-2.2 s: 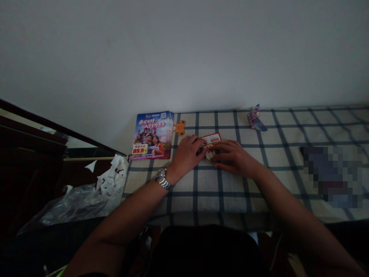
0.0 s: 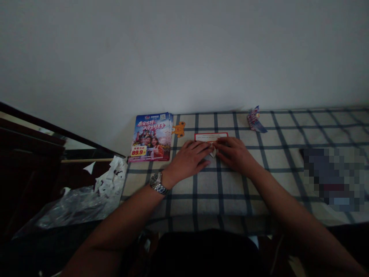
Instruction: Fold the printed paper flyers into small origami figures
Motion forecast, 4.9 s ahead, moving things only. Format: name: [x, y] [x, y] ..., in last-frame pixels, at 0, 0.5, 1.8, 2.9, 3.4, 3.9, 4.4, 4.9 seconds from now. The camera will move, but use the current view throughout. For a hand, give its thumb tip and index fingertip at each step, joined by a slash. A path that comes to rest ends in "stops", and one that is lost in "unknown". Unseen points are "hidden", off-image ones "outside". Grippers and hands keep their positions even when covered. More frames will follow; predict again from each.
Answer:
left hand: [209, 162]/[216, 150] [210, 163]/[215, 149] [211, 163]/[216, 150] [209, 168]/[215, 158] stops

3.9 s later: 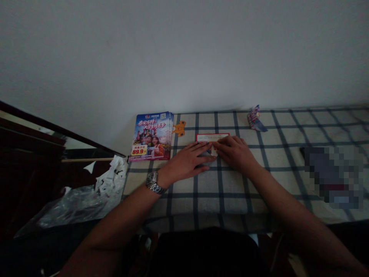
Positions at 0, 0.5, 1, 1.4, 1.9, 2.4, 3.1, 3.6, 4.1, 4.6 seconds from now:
left hand: [208, 169]/[216, 159] [209, 166]/[215, 159] [208, 167]/[216, 159] [211, 169]/[216, 157] [210, 168]/[216, 156] [207, 165]/[215, 157] [206, 160]/[214, 155] [203, 157]/[211, 153] [199, 152]/[206, 147] [196, 148]/[203, 144]

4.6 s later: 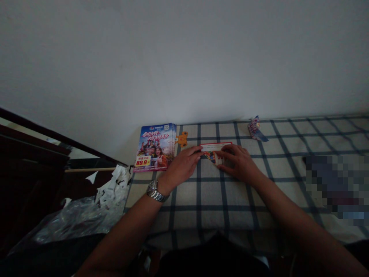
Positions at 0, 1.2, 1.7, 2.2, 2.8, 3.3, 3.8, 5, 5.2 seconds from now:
partly folded printed paper flyer: [216, 152] [216, 152] [216, 152] [216, 152] [216, 152] [217, 152] [216, 151] [217, 160] [217, 160]
left hand: [199, 158]/[205, 154] [203, 161]/[209, 155] [214, 174]/[218, 162] [214, 172]/[219, 163] [212, 171]/[219, 164] [212, 170]/[220, 163] [215, 172]/[218, 162] [212, 169]/[216, 160] [212, 169]/[215, 160]

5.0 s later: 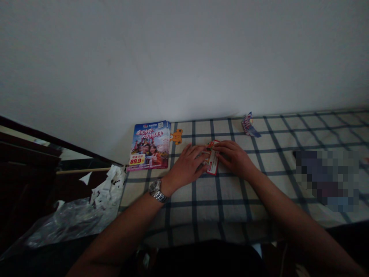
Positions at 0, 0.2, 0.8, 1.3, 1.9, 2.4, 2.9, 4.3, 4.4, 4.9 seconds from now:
right hand: [217, 156]/[212, 151] [217, 157]/[210, 150] [217, 158]/[212, 153] [217, 156]/[213, 152] [216, 158]/[211, 157] [216, 152]/[214, 152] [212, 141]/[211, 142] [216, 157]/[216, 156] [217, 159]/[216, 158] [220, 162]/[219, 161]

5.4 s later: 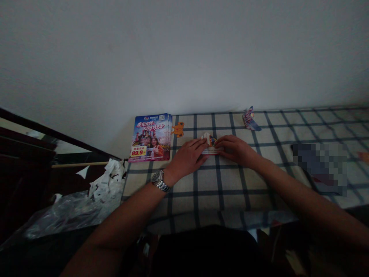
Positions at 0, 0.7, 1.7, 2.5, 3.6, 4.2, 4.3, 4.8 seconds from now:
partly folded printed paper flyer: [208, 145] [208, 148] [208, 151] stops
left hand: [207, 157]/[210, 145] [207, 158]/[211, 149] [206, 161]/[210, 153] [206, 160]/[209, 154] [206, 154]/[209, 150] [205, 154]/[211, 151] stops
right hand: [219, 152]/[214, 150] [216, 157]/[211, 149] [217, 160]/[209, 151] [217, 159]/[210, 152] [215, 154]/[213, 152] [215, 151]/[212, 148] stops

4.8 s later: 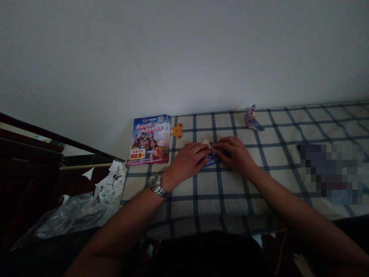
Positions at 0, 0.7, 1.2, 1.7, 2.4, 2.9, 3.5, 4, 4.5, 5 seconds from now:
right hand: [217, 152]/[214, 148] [216, 158]/[211, 152] [217, 159]/[212, 153] stops

